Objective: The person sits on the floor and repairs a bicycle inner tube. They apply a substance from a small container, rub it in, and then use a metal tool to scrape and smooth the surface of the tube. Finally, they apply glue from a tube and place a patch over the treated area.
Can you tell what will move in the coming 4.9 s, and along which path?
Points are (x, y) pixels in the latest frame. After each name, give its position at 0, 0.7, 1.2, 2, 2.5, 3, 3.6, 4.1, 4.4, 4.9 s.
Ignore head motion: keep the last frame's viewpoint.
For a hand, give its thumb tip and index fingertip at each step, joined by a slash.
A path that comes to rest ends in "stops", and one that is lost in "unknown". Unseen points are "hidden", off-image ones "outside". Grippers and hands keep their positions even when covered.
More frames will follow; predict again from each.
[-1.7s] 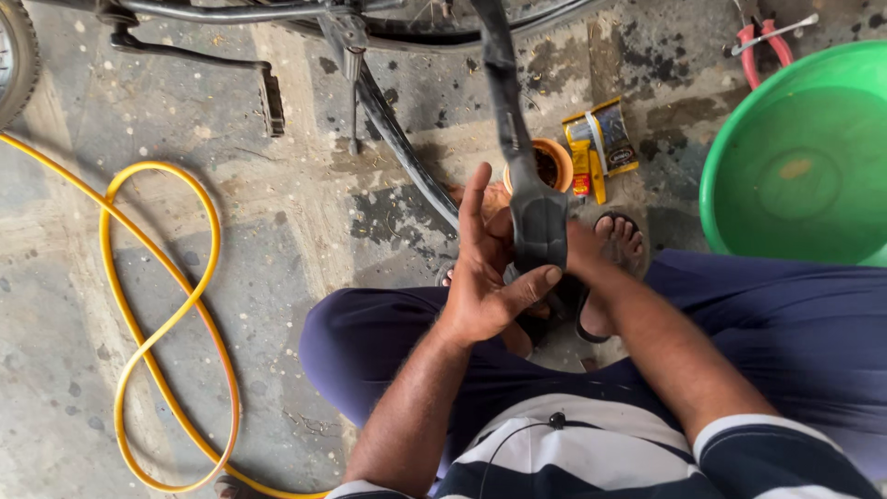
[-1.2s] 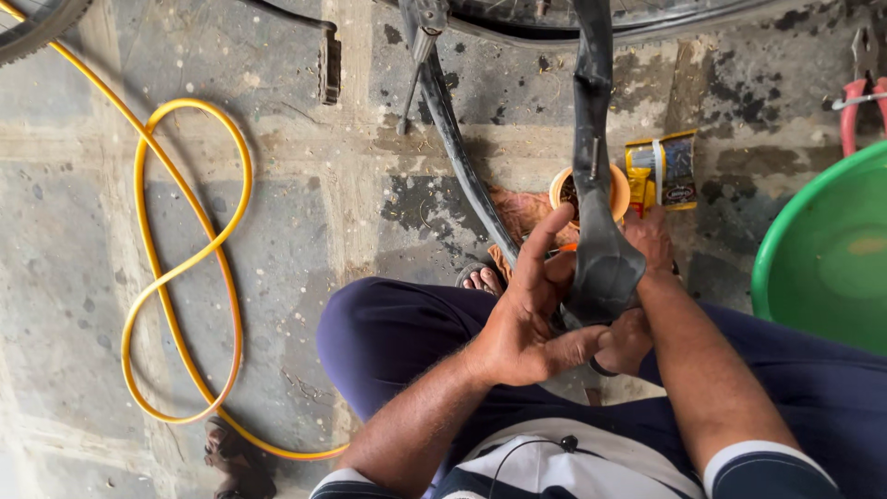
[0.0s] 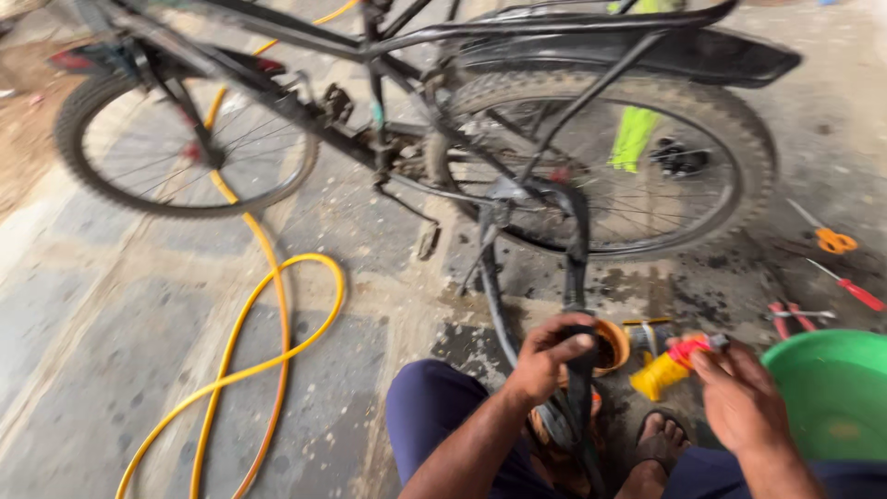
black bicycle inner tube: (578, 333) (598, 326) (602, 333) (608, 339) (625, 349) (624, 351) (623, 351) (619, 345) stops
yellow and red glue tube: (672, 366) (621, 407) (618, 408) (690, 371) (694, 350) (669, 348) (668, 345) (674, 344) (675, 342) (655, 345)
small black glue cap: (718, 342) hidden hidden hidden (611, 393) stops
left hand: (586, 339)/(591, 320) (601, 359)/(613, 360) (603, 375)/(614, 369) (612, 399)/(597, 384) (626, 411)/(610, 395) (628, 414)/(611, 398) (624, 413)/(609, 397) stops
right hand: (701, 354)/(700, 340) (617, 385)/(599, 377) (607, 394)/(600, 386) (685, 380)/(675, 356) (692, 355)/(727, 334) (665, 352)/(696, 326) (666, 348)/(697, 323) (672, 350)/(704, 325) (672, 346)/(707, 320) (656, 353)/(673, 336)

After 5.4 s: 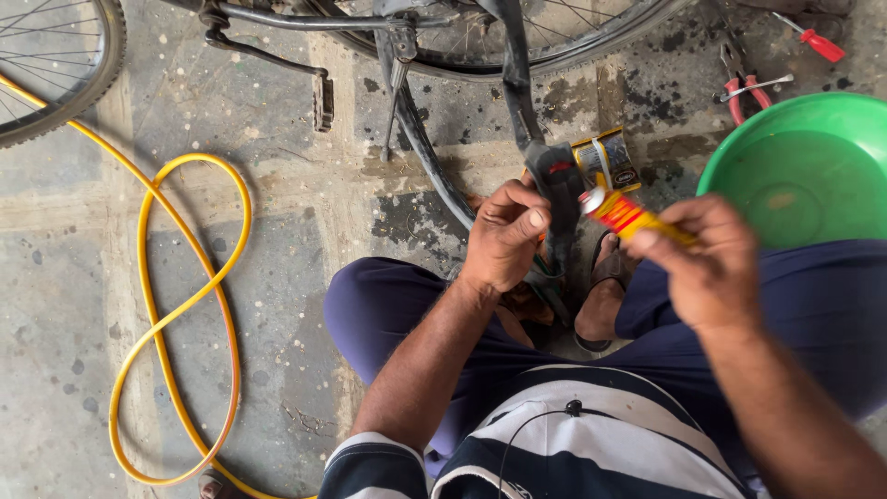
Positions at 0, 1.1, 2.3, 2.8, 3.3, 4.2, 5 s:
black bicycle inner tube: (553, 166) (561, 171) (559, 190) (563, 190) (562, 189) stops
yellow and red glue tube: (635, 222) (582, 249) hidden hidden hidden hidden hidden
left hand: (546, 219)/(539, 211) (546, 212)/(558, 204) (564, 246)/(529, 150) (566, 250)/(541, 152) (568, 249)/(538, 150) stops
right hand: (643, 223)/(661, 211) (598, 255)/(607, 245) (610, 221)/(579, 205) (607, 237)/(575, 214) (596, 241)/(572, 211) (604, 236)/(576, 207) (598, 243)/(571, 214)

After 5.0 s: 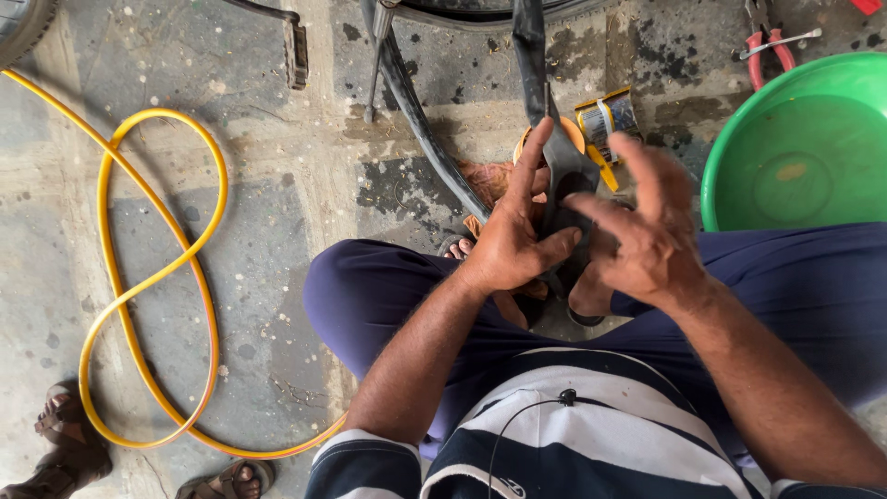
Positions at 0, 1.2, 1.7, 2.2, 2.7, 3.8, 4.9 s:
black bicycle inner tube: (568, 166) (582, 170) (586, 170) (587, 167) stops
right hand: (600, 231)/(572, 199) (603, 220)/(582, 191) (611, 227)/(578, 199) (606, 225)/(580, 198) (605, 219)/(581, 190) (609, 214)/(585, 189) (608, 227)/(581, 206)

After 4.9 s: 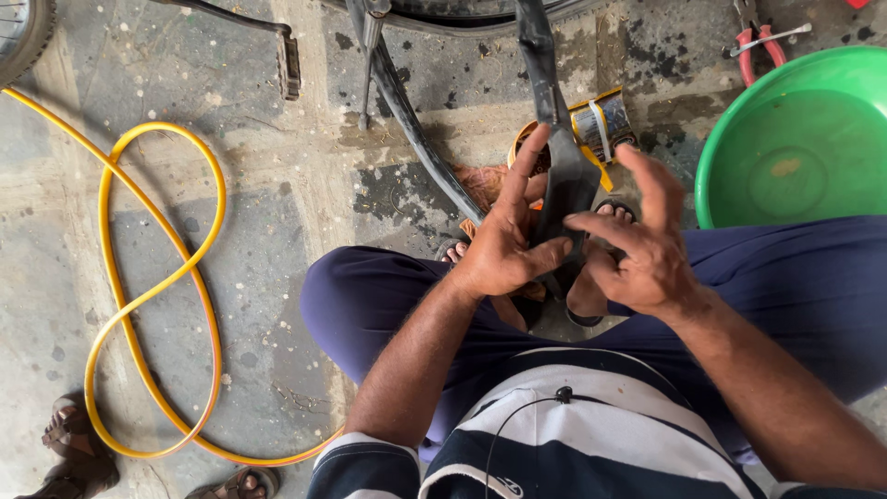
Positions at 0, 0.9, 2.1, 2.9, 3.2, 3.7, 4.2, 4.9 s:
black bicycle inner tube: (571, 169) (572, 168) (564, 166) (561, 163) (563, 167) (540, 145) (537, 123) (533, 116)
left hand: (566, 245)/(537, 130) (571, 243)/(537, 130) (565, 239)/(526, 126) (562, 237)/(522, 126) (565, 233)/(519, 123) (556, 209)/(502, 117) (559, 188)/(494, 102) (561, 178)/(490, 99)
right hand: (596, 231)/(568, 211) (598, 217)/(570, 197) (588, 238)/(558, 218) (587, 221)/(562, 193) (602, 213)/(576, 200) (622, 133)/(648, 96) (594, 132)/(631, 77) (591, 133)/(637, 97)

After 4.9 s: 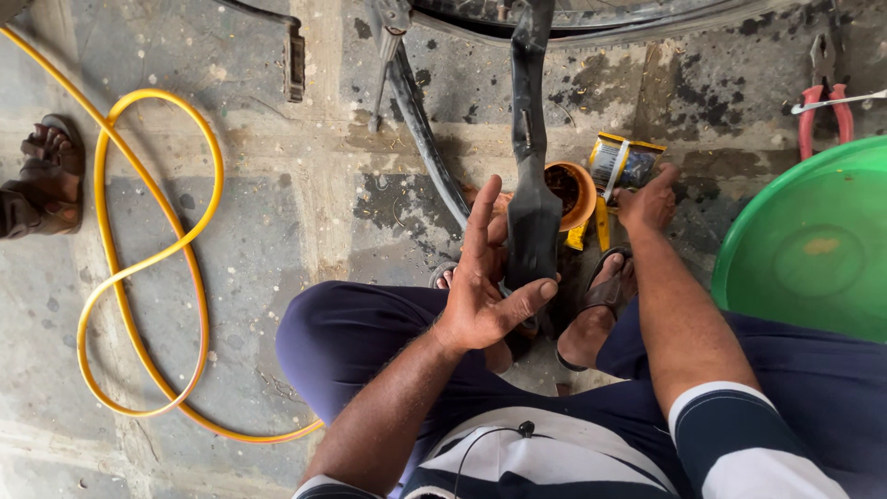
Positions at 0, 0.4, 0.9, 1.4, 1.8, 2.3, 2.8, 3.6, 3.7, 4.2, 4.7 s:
black bicycle inner tube: (534, 211) (534, 208) (531, 220) (572, 233) (582, 249) (571, 238) (564, 225) (548, 197) (548, 200) (536, 183) (541, 183)
yellow plastic patch packet: (625, 165) (645, 175) (649, 248) (638, 334) (559, 347) (583, 368) (651, 398) (582, 287) (581, 292) (577, 274) (577, 281)
small round rubber patch: hidden hidden hidden hidden hidden hidden hidden hidden hidden (638, 339) (676, 318)
left hand: (551, 288)/(491, 179) (549, 277)/(517, 185) (553, 273)/(528, 186) (573, 294)/(589, 277) (579, 312)/(592, 305) (595, 309)/(599, 297) (548, 274)/(582, 245) (558, 276)/(594, 254) (559, 278)/(594, 257) (544, 262)/(586, 242) (543, 265)/(588, 246)
right hand: (610, 181)/(668, 152) (663, 159)/(714, 136) (738, 259)/(751, 208) (696, 342)/(697, 294) (676, 430)/(705, 406) (588, 385)/(614, 392) (722, 391)/(766, 406) (625, 352)/(666, 349) (620, 347)/(664, 340) (650, 353)/(697, 342) (683, 344)/(704, 300)

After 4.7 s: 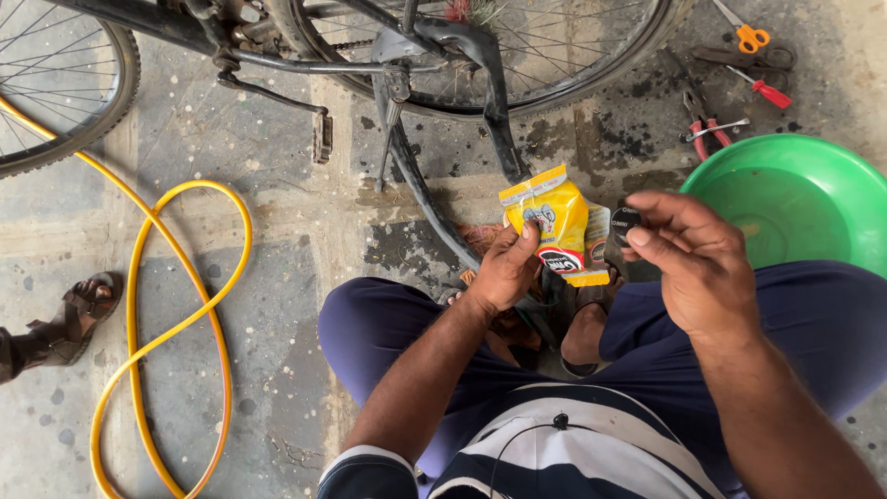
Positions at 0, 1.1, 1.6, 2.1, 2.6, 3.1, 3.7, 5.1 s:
black bicycle inner tube: (516, 169) (534, 203) (537, 183) (534, 195) (544, 188) (531, 183) stops
yellow plastic patch packet: (554, 226) (626, 156) (612, 199) (593, 209) stops
small round rubber patch: (625, 220) hidden hidden (589, 182) (592, 202) (581, 202) (555, 221) (561, 222)
left hand: (528, 225)/(559, 216) (494, 235)/(496, 182) (506, 227)/(506, 172) (534, 237)/(513, 198) (541, 250)/(503, 166) (548, 232)/(542, 192) (547, 229)/(557, 222) (549, 227)/(554, 224)
right hand: (636, 237)/(639, 202) (628, 155)/(625, 131) (611, 220)/(606, 206) (592, 187)/(588, 173) (600, 205)/(604, 181) (595, 207)/(599, 185) (579, 219)/(586, 198) (589, 210)/(603, 194)

